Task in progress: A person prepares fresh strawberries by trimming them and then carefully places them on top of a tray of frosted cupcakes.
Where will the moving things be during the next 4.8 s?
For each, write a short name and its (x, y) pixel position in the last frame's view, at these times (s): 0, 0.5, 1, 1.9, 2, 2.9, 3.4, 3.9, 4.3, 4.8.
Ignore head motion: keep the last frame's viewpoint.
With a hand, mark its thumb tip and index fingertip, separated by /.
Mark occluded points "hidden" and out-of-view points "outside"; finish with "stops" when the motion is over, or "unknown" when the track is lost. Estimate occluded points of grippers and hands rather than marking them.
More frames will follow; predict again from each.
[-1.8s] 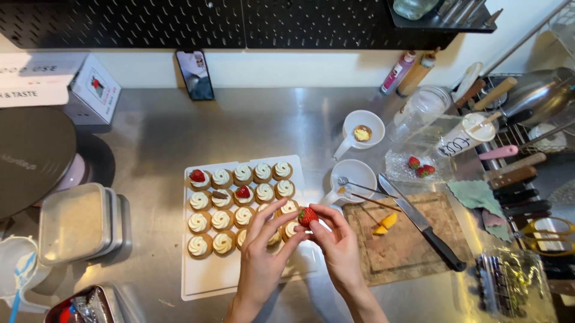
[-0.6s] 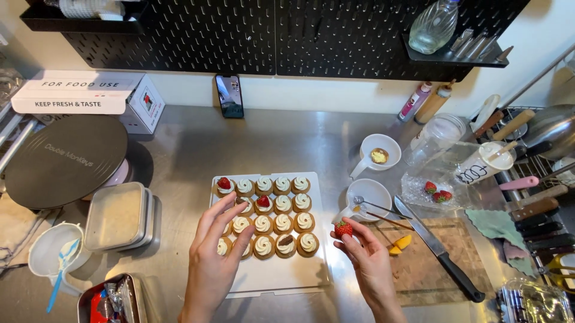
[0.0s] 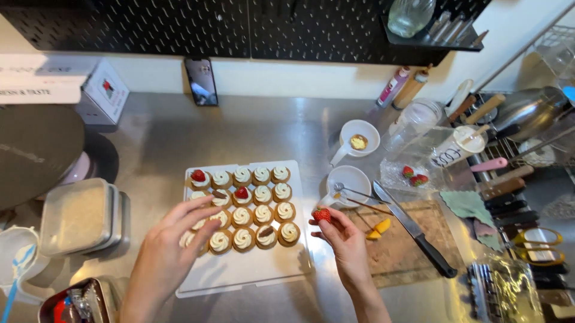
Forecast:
red strawberry: (322, 215) (321, 236) (324, 236) (359, 176) (394, 237) (344, 208) (309, 220) (300, 224) (301, 231) (303, 233)
left hand: (205, 219)/(204, 198) (168, 276)/(162, 258) (174, 278)/(166, 265) (152, 254)/(144, 246) (144, 254)/(134, 247) (173, 231)/(156, 218) (256, 228)/(255, 212) (295, 233)/(290, 212) (298, 240)/(294, 222) (294, 238)/(294, 228)
right hand: (321, 222)/(321, 207) (321, 236)/(321, 232) (324, 236)/(325, 231) (360, 185)/(340, 182) (403, 210)/(369, 207) (343, 205)/(328, 199) (306, 229)/(307, 206) (302, 236)/(301, 214) (303, 242)/(306, 221) (307, 243)/(306, 225)

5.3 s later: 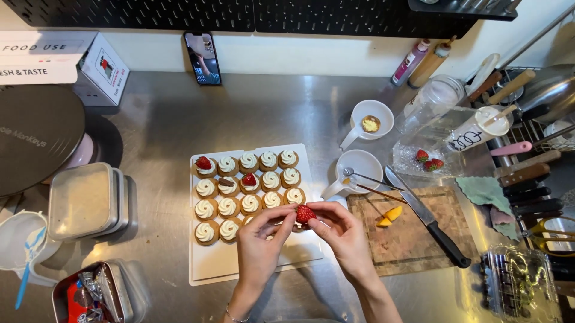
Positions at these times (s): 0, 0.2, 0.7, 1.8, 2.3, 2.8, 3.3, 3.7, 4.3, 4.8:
red strawberry: (305, 214) (304, 213) (251, 206) (192, 203) (202, 205) (154, 207) (126, 210) (94, 213) (19, 225) (71, 194)
left hand: (294, 219)/(295, 209) (293, 216)/(294, 207) (244, 211)/(251, 202) (190, 212)/(197, 202) (199, 211)/(208, 198) (152, 217)/(162, 203) (123, 217)/(133, 205) (89, 219)/(101, 210) (14, 229)/(30, 219) (59, 199)/(64, 193)
right hand: (308, 223)/(307, 207) (307, 221)/(305, 205) (377, 205)/(383, 206) (386, 176)/(380, 177) (386, 195)/(382, 190) (381, 204)/(364, 194) (360, 193)/(360, 169) (367, 189)/(368, 170) (320, 203)/(332, 183) (260, 242)/(267, 226)

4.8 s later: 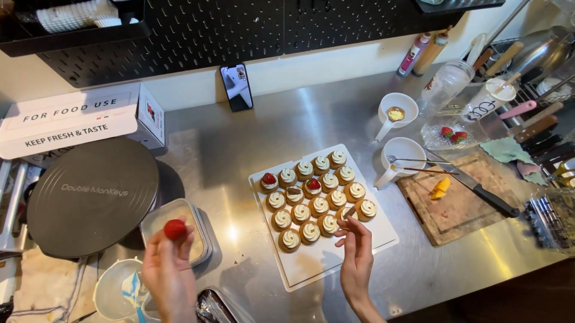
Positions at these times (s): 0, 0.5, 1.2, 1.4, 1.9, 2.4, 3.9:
red strawberry: (175, 230) (232, 224) (410, 200) (418, 195) (344, 201) (333, 199) (370, 187)
thin wooden-handled brush: (422, 170) (422, 170) (422, 170) (422, 170) (422, 170) (427, 163) (473, 195)
left hand: (168, 236)/(168, 230) (228, 230)/(229, 223) (405, 205)/(398, 195) (413, 199)/(405, 190) (340, 203)/(339, 199) (326, 201)/(326, 198) (365, 188)/(363, 190)
right hand: (352, 233)/(350, 218) (417, 207)/(369, 171) (410, 208)/(406, 191) (417, 204)/(419, 187) (425, 182)/(426, 177) (419, 156)/(411, 158) (495, 198)/(468, 200)

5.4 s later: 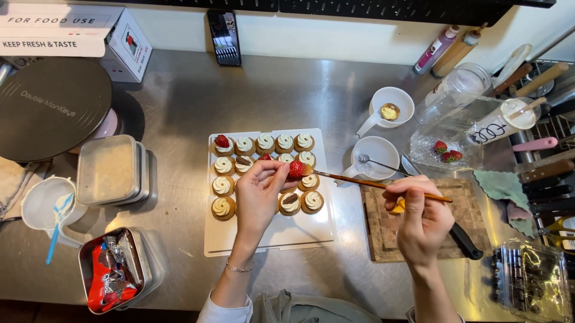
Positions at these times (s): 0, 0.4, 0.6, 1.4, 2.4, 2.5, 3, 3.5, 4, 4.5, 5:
red strawberry: (297, 170) (297, 172) (297, 174) (296, 164) (288, 123) (295, 115) (306, 136) stops
thin wooden-handled brush: (377, 185) (378, 184) (390, 184) (371, 180) (400, 170) (405, 174) (393, 178) stops
left hand: (287, 169)/(287, 169) (286, 168)/(286, 167) (287, 171)/(286, 169) (284, 161)/(284, 162) (280, 124)/(281, 122) (290, 114)/(292, 111) (311, 134)/(306, 132) (310, 134)/(301, 134) (315, 127)/(307, 127) (361, 149)/(365, 128) (378, 161)/(380, 151)
right hand: (414, 187)/(392, 190) (419, 183)/(391, 190) (435, 181)/(404, 187) (403, 178)/(382, 184) (420, 180)/(403, 177) (422, 180)/(413, 174) (394, 198)/(433, 191) (414, 192)/(445, 185) (475, 186)/(488, 177) (432, 150)/(448, 153) (425, 149)/(440, 146)

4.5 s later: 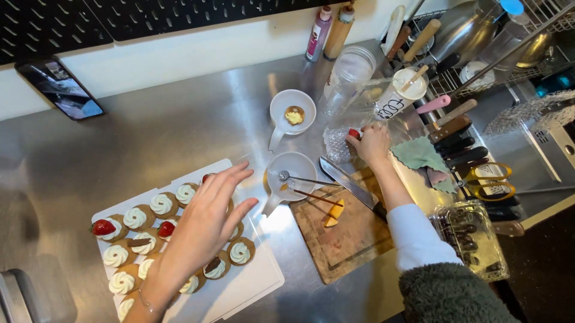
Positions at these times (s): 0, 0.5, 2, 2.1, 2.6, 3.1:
red strawberry: (354, 135) (350, 132) (254, 276) (257, 275) (369, 145) (359, 133)
left hand: (254, 202)/(252, 172) (275, 212)/(277, 195) (242, 275)/(240, 267) (245, 274)/(244, 266) (219, 291)/(208, 263) (186, 288)/(164, 263)
right hand: (348, 135)/(364, 132) (342, 136)/(354, 128) (256, 283)/(262, 246) (260, 282)/(266, 242) (362, 148)/(373, 136) (352, 133)/(355, 129)

